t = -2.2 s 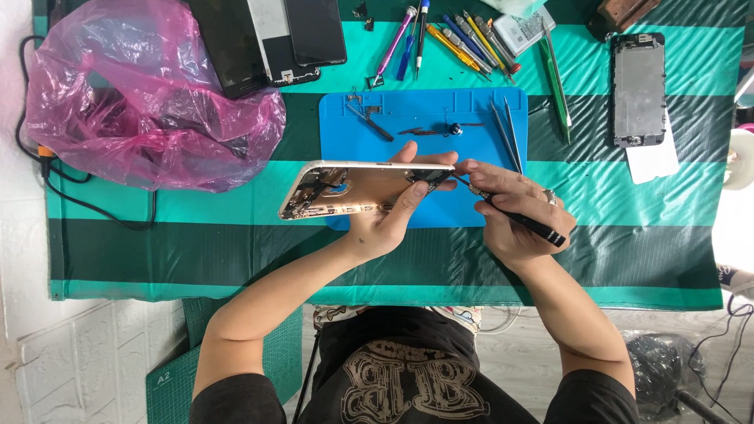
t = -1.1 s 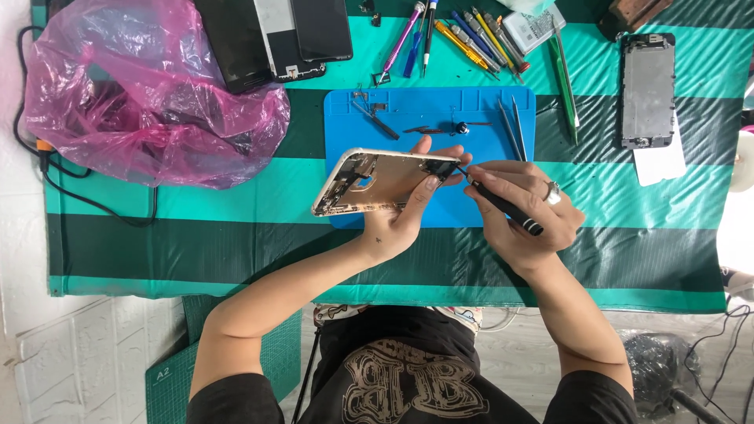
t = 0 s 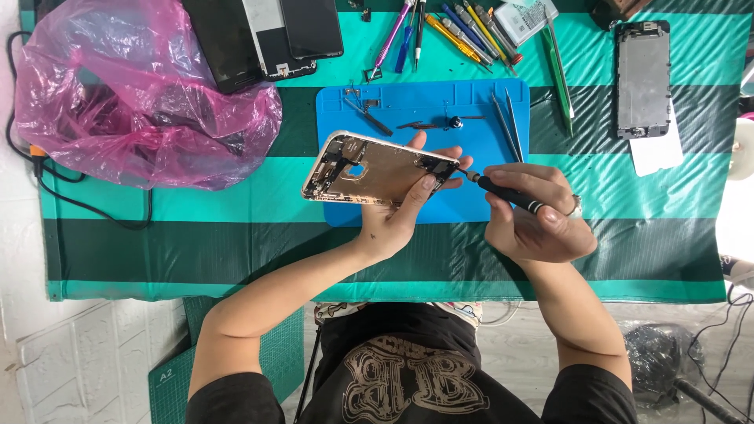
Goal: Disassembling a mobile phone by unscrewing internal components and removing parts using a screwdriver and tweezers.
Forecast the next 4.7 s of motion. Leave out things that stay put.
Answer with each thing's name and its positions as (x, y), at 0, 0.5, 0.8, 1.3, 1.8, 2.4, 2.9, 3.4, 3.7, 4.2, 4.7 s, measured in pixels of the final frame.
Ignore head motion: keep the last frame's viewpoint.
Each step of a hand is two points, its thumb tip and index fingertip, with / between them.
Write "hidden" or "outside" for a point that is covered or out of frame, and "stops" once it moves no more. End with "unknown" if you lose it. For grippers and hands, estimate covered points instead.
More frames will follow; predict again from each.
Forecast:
gold phone rear housing: (377, 171) (373, 175) (362, 191) (371, 228) (327, 114) (320, 89) (440, 186) (442, 214) stops
black precision screwdriver: (507, 193) (512, 206) (502, 235) (466, 252) (407, 171) (425, 167) (549, 79) (539, 91) (490, 125) (473, 166) (470, 167)
thin dark screwdriver bit: (462, 171) (462, 176) (458, 186) (460, 214) hidden hidden hidden hidden hidden hidden hidden
left hand: (430, 182)/(422, 132) (431, 188)/(422, 134) (424, 192)/(415, 137) (434, 209)/(429, 172) (379, 113)/(360, 69) (383, 122)/(351, 72) (406, 211)/(401, 197) (422, 173)/(430, 161) (452, 170)/(450, 156) (436, 153)/(438, 161) (420, 150)/(433, 165)
right hand: (489, 198)/(543, 214) (498, 213)/(555, 248) (486, 230)/(542, 276) (479, 235)/(479, 254) (454, 188)/(426, 192) (419, 173)/(422, 162) (552, 91)/(557, 84) (529, 103)/(532, 97) (484, 136)/(491, 115) (455, 168)/(450, 160) (445, 163)/(438, 167)

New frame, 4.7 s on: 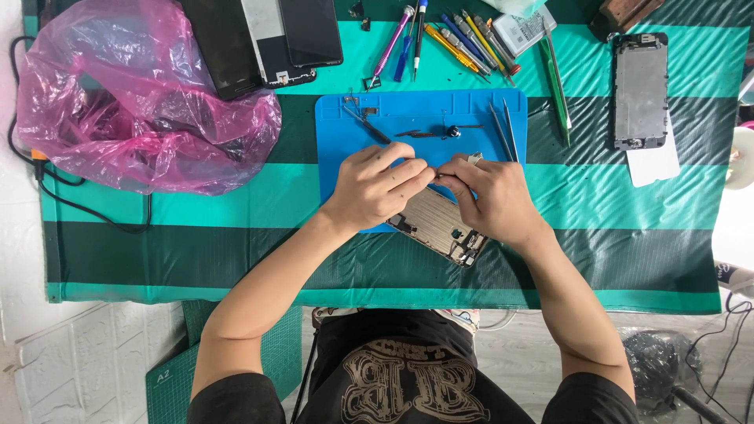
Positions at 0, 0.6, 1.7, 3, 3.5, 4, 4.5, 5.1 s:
black precision screwdriver: (465, 178) (439, 202) (468, 169) (457, 175) (460, 175) (487, 169) (511, 148) (491, 177)
thin dark screwdriver bit: hidden (424, 176) hidden hidden hidden (420, 158) (412, 110) (410, 109)
left hand: (415, 161)/(429, 175) (427, 187)/(450, 184) (428, 177)/(430, 108) (432, 173)/(435, 158) (426, 168)/(424, 177) (406, 148)/(409, 167) (406, 106)/(406, 108) (457, 171)/(464, 169)
right hand: (441, 173)/(434, 176) (442, 190)/(420, 217) (454, 169)/(448, 181) (444, 174)/(436, 171) (440, 180)/(437, 158) (454, 163)/(456, 161) (481, 135)/(482, 132) (461, 175)/(454, 176)

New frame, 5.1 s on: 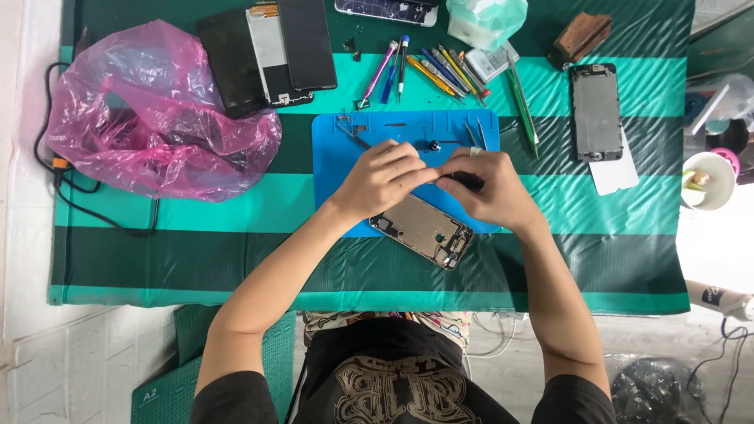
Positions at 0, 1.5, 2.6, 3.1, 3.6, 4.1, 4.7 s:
black precision screwdriver: (465, 179) (472, 149) (480, 168) (460, 183) (455, 188) stops
thin metal screwdriver bit: hidden (409, 147) (409, 150) (424, 171) stops
left hand: (436, 176)/(442, 174) (400, 146)/(399, 146) (403, 145)/(405, 146) (424, 171)/(427, 171) (418, 174)/(422, 167) stops
right hand: (440, 179)/(434, 180) (460, 141)/(464, 142) (453, 170)/(452, 173) (428, 170)/(428, 170) (432, 183)/(427, 171) (428, 178)/(429, 175) (426, 178)/(427, 174)

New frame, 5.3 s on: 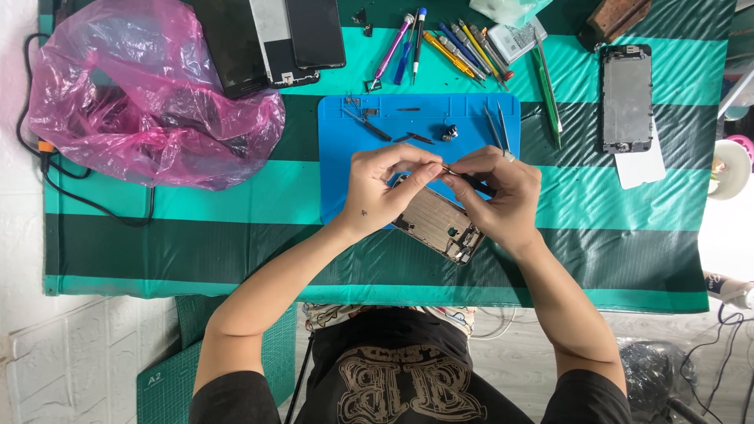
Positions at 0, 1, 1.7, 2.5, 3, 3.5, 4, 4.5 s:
black precision screwdriver: (474, 183) (504, 155) (512, 145) (480, 169) (477, 171) (473, 174) stops
left hand: (438, 164)/(440, 163) (436, 155)/(439, 136) (447, 142)/(443, 145) (441, 163)/(446, 164) (440, 162)/(445, 163) (442, 165)/(445, 167) (438, 154)/(436, 165) (443, 167)/(442, 163)
right hand: (447, 173)/(452, 167) (469, 149)/(472, 138) (487, 129)/(487, 124) (462, 158)/(453, 163) (458, 159)/(452, 161) (453, 165)/(450, 168) (454, 161)/(445, 171) (439, 176)/(451, 152)

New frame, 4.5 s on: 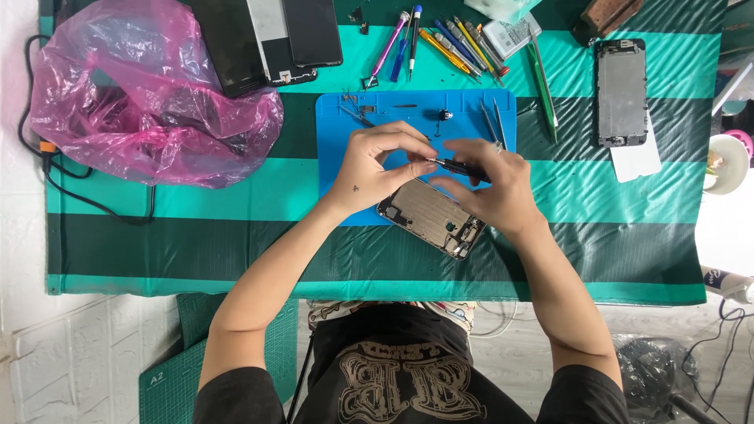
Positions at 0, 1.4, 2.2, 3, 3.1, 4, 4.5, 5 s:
black precision screwdriver: (464, 170) (467, 168) (463, 167) (464, 168) (462, 165) (459, 167) (394, 113) (403, 119)
small black and silver screwdriver end cap: (445, 114) (445, 114) (445, 114) (445, 114) (445, 114) (445, 114) (442, 119) (456, 132)
thin metal screwdriver bit: (432, 160) (428, 160) hidden hidden hidden hidden (353, 116) (362, 120)
left hand: (438, 161)/(438, 157) (440, 162)/(440, 154) (439, 163)/(439, 153) (438, 164)/(438, 151) (439, 163)/(436, 152) (437, 160)/(436, 154) (394, 112)/(387, 116) (395, 111)/(392, 101)
right hand: (435, 171)/(446, 147) (455, 157)/(453, 160) (447, 164)/(450, 153) (436, 178)/(450, 148) (445, 167)/(450, 154) (443, 158)/(442, 185) (459, 142)/(441, 131) (450, 130)/(454, 129)

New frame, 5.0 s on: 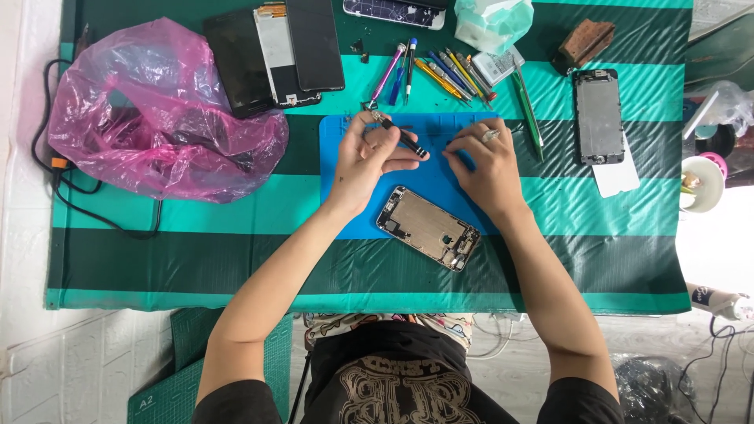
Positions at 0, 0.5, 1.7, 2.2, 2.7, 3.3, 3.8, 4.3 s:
gold phone rear housing: (428, 228) (428, 228) (428, 228) (428, 228) (432, 231) (447, 194) (453, 186) (458, 185)
black precision screwdriver: (402, 138) (416, 156) (420, 171) (427, 171) (538, 128) (501, 142) (448, 168) (430, 179)
small black and silver screwdriver end cap: (451, 148) (455, 167) (456, 177) (462, 176) (577, 115) (519, 116) hidden hidden
thin metal screwdriver bit: (364, 139) (372, 143) (377, 164) (382, 165) (485, 144) (479, 171) hidden hidden
left hand: (395, 130)/(391, 122) (416, 158)/(401, 149) (430, 174)/(408, 166) (439, 179)/(417, 166) (407, 251)/(444, 210) (412, 226)/(437, 168) (411, 206)/(435, 166) (407, 200)/(416, 186)
right hand: (445, 149)/(449, 148) (439, 176)/(452, 157) (439, 187)/(457, 174) (438, 178)/(450, 168) (563, 115)/(553, 120) (515, 124)/(514, 101) (448, 163)/(465, 136) (425, 180)/(429, 161)

